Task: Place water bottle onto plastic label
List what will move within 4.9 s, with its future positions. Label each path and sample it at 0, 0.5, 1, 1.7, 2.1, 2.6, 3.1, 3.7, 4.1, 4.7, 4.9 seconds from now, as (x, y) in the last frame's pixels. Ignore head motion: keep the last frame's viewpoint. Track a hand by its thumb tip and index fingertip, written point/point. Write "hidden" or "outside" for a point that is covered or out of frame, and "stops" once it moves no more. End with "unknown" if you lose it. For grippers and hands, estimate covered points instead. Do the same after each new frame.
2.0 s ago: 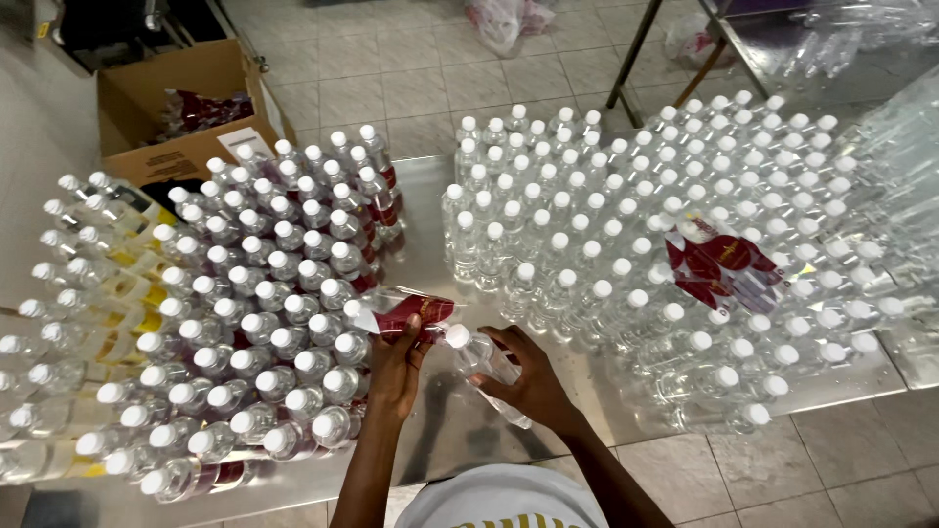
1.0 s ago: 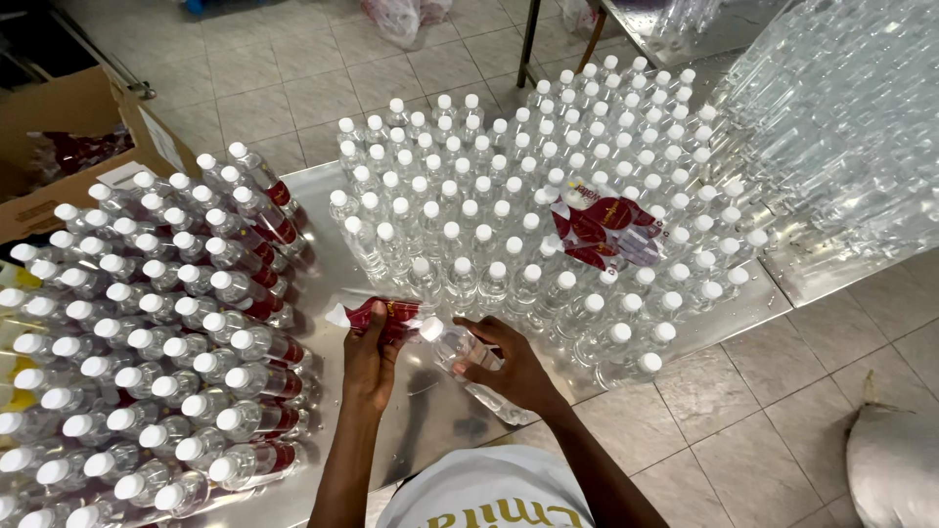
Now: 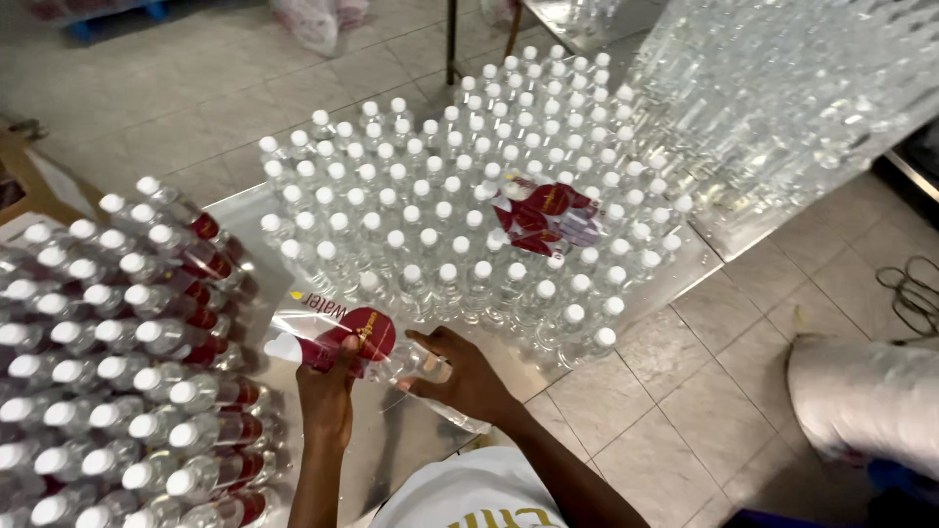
clear water bottle with white cap: (425, 381) (426, 397) (384, 368) (373, 332) (352, 359) (356, 350) (351, 357) (295, 363) (220, 293) (204, 281) (204, 281)
maroon and clear plastic label sleeve: (335, 333) (373, 330) (335, 320) (375, 328) (353, 350) (367, 360) (365, 372) (305, 373) (230, 301) (215, 288) (215, 288)
left hand: (353, 340)/(350, 335) (390, 360)/(394, 341) (351, 345)/(368, 331) (388, 376)/(379, 337) (312, 337)/(323, 308) (335, 363)/(346, 325) (336, 372)/(342, 341) (317, 370)/(258, 350) (336, 389)/(281, 367) (339, 391)/(310, 370) (290, 379)/(275, 350)
right hand: (403, 385)/(406, 330) (398, 382)/(429, 315) (397, 395)/(421, 324) (381, 415)/(407, 313) (364, 469)/(380, 333) (376, 470)/(391, 354) (371, 472)/(383, 367) (267, 369)/(254, 344) (194, 287)/(191, 269) (283, 267)/(289, 246) (291, 293)/(288, 274)

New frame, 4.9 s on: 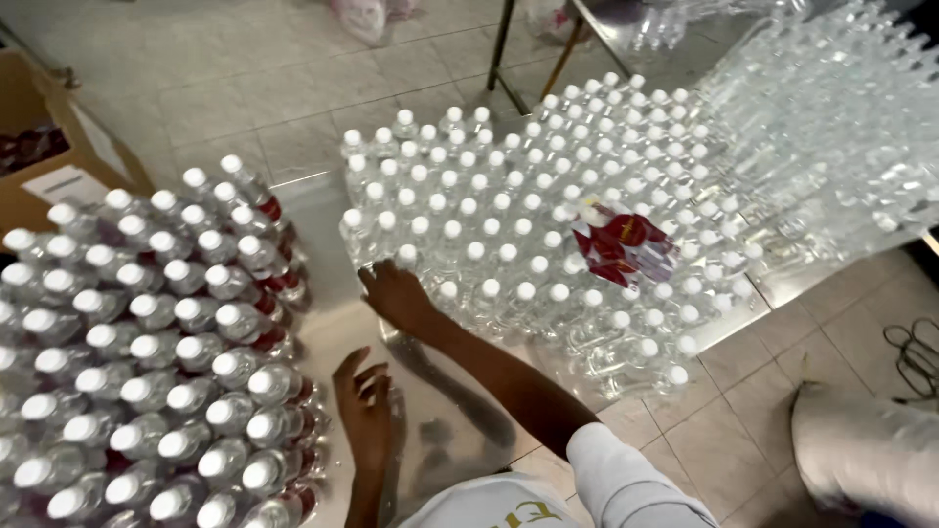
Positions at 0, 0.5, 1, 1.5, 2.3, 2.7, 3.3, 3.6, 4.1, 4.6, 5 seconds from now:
clear water bottle with white cap: (387, 311) (542, 367) (582, 359) (589, 367) (544, 366) (541, 354) (476, 384) (470, 376) (471, 361) (453, 350) (438, 391)
maroon and clear plastic label sleeve: hidden (612, 248) (600, 238) (605, 248) (445, 359) (424, 337) (400, 327) (429, 322) (425, 318) (435, 338) (411, 352)
left hand: (376, 383)/(365, 352) (578, 261)/(596, 245) (576, 247)/(591, 230) (589, 238)/(598, 238) (453, 369)/(439, 352) (427, 342)/(424, 333) (403, 339)/(403, 332) (438, 354)/(427, 328) (470, 369)/(429, 323) (477, 390)/(446, 344) (395, 352)/(430, 332)
right hand: (367, 292)/(366, 273) (517, 360)/(525, 346) (560, 361)/(559, 335) (645, 325)/(633, 310) (518, 363)/(533, 332) (515, 366)/(550, 346) (476, 427)/(485, 369) (481, 432)/(491, 364) (484, 418)/(500, 356) (468, 418)/(495, 322) (539, 443)/(488, 344)

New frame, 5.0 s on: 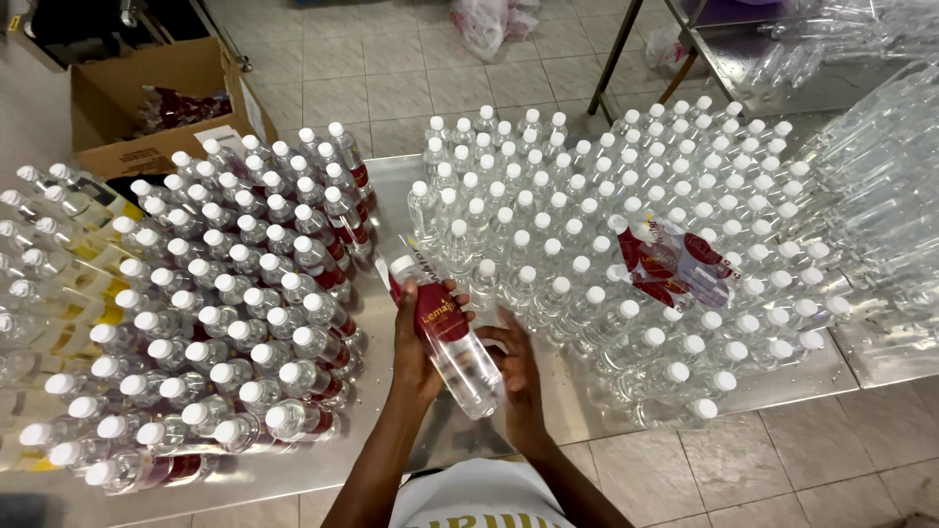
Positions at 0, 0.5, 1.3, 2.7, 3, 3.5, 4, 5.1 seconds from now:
clear water bottle with white cap: (448, 340) (474, 312) (441, 314) (344, 244) stops
maroon and clear plastic label sleeve: (431, 298) (479, 318) (444, 325) (350, 252) stops
maroon and clear plastic label sleeve: hidden hidden hidden (647, 244) (658, 247) (649, 266) (611, 269) (377, 309)
left hand: (413, 287)/(451, 283) (466, 303)/(493, 300) (448, 336)/(438, 310) (469, 361)/(463, 338) (499, 359)/(498, 335) (509, 366)/(513, 348) (519, 327)/(518, 303) (384, 317)/(382, 318)
right hand: (514, 392)/(500, 308) (547, 358)/(513, 299) (468, 295)/(457, 253) (613, 259)/(633, 245) (638, 254)/(639, 246) (663, 269)/(665, 256) (639, 255)/(628, 250) (458, 288)/(496, 277)

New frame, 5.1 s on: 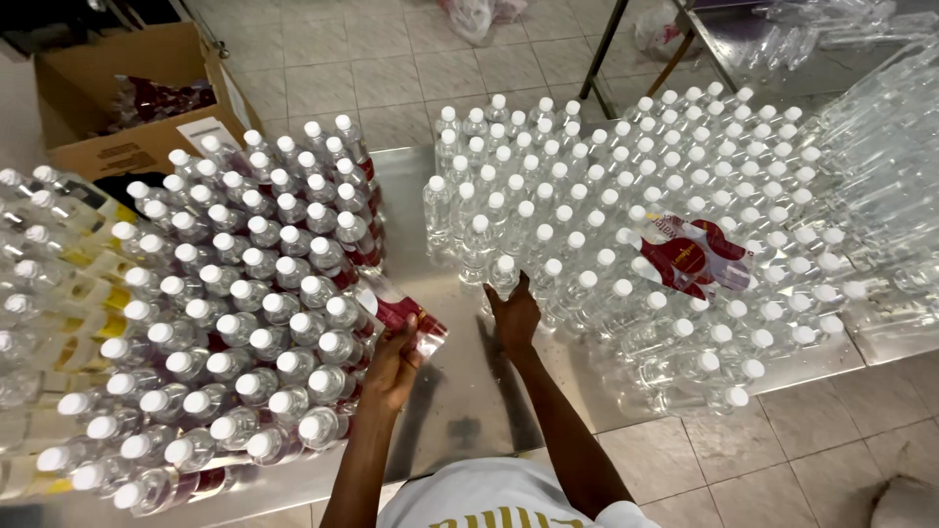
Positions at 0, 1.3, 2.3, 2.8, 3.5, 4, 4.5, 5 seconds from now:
clear water bottle with white cap: (505, 280) (512, 364) (517, 339) (507, 319) (447, 339) (392, 299) (368, 270) (367, 272)
maroon and clear plastic label sleeve: (403, 315) (453, 290) (489, 309) (503, 329) (450, 354) (398, 308) (375, 279) (371, 281)
left hand: (412, 323)/(408, 324) (496, 331)/(482, 304) (512, 326)/(526, 307) (525, 348)/(527, 319) (460, 373)/(458, 339) (436, 367)/(398, 343) (454, 371)/(432, 343) (517, 372)/(508, 347)
right hand: (483, 290)/(520, 276) (504, 374)/(527, 313) (630, 399)/(592, 334) (611, 372)/(584, 331) (468, 289)/(451, 262) (379, 295)/(379, 276) (386, 268)/(381, 243) (633, 261)/(640, 248)

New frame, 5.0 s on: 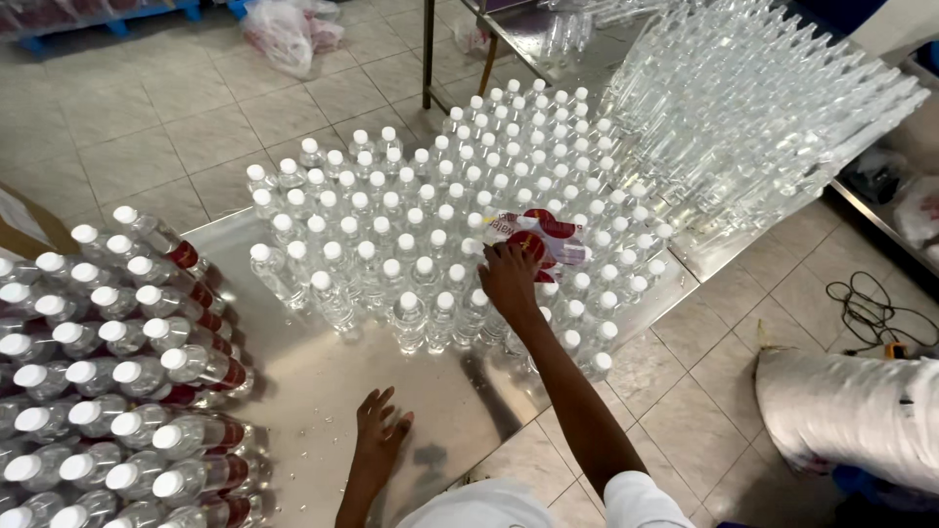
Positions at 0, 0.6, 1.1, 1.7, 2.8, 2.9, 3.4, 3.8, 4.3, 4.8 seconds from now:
clear water bottle with white cap: (411, 323) (411, 323) (411, 323) (403, 353) (383, 442) (390, 444) (356, 434) (344, 390) (334, 420) (336, 432)
maroon and clear plastic label sleeve: (516, 246) (507, 255) (374, 381) (287, 403) (310, 377) (312, 374) (276, 389) (335, 384) (338, 416) (352, 436)
left hand: (405, 417)/(392, 392) (421, 391)/(417, 367) (385, 393)/(370, 370) (298, 409)/(293, 408) (343, 399)/(316, 375) (343, 402)/(334, 384) (301, 411)/(313, 389) (381, 410)/(380, 384) (325, 409)/(344, 377) (356, 424)/(354, 389)
right hand: (482, 266)/(485, 252) (475, 268)/(471, 264) (417, 348)/(414, 329) (382, 362)/(407, 325) (341, 439)/(363, 362) (334, 445)/(378, 345) (375, 448)/(368, 376) (390, 433)/(397, 360) (414, 507)/(397, 394) (437, 481)/(400, 422)

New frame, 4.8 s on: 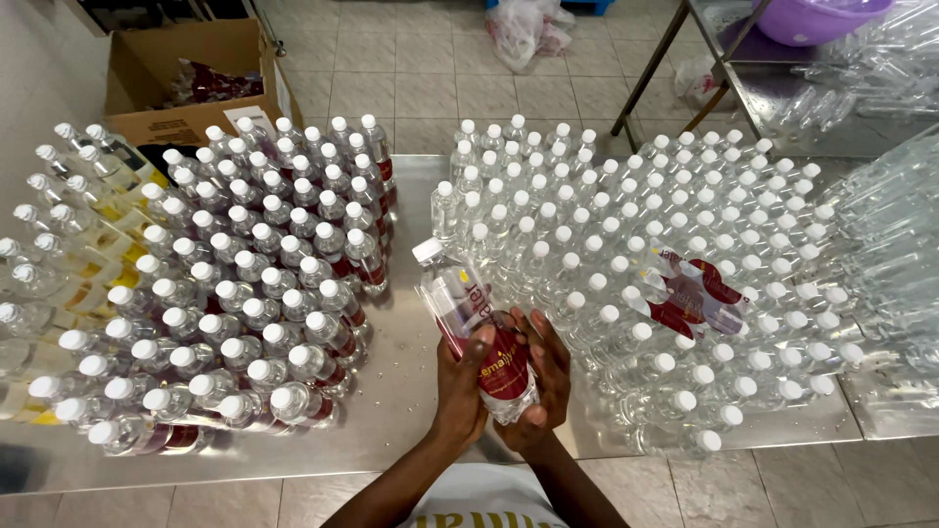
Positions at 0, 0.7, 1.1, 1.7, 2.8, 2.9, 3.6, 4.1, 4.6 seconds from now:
clear water bottle with white cap: (475, 333) (434, 322) (399, 313) (357, 285) stops
maroon and clear plastic label sleeve: (483, 345) (441, 333) (404, 327) (364, 298) stops
clear water bottle with white cap: (481, 249) (481, 249) (481, 249) (481, 249) (481, 249) (481, 249) (481, 249) (478, 254) (469, 347)
maroon and clear plastic label sleeve: hidden hidden hidden hidden (699, 293) (696, 289) (485, 336) (391, 317) (390, 282)
left hand: (487, 340)/(490, 317) (461, 335)/(450, 314) (421, 335)/(374, 307) (403, 313)/(372, 283) (521, 362)/(526, 346) (527, 364)/(532, 348) (491, 346)/(485, 345) (398, 328)/(395, 325) (390, 283)/(401, 285)
right hand: (544, 414)/(535, 350) (508, 363)/(492, 288) (381, 296)/(386, 286) (327, 267)/(340, 259) (687, 299)/(684, 282) (707, 300)/(706, 281) (531, 307)/(530, 283) (456, 264)/(492, 253) (465, 384)/(483, 338)

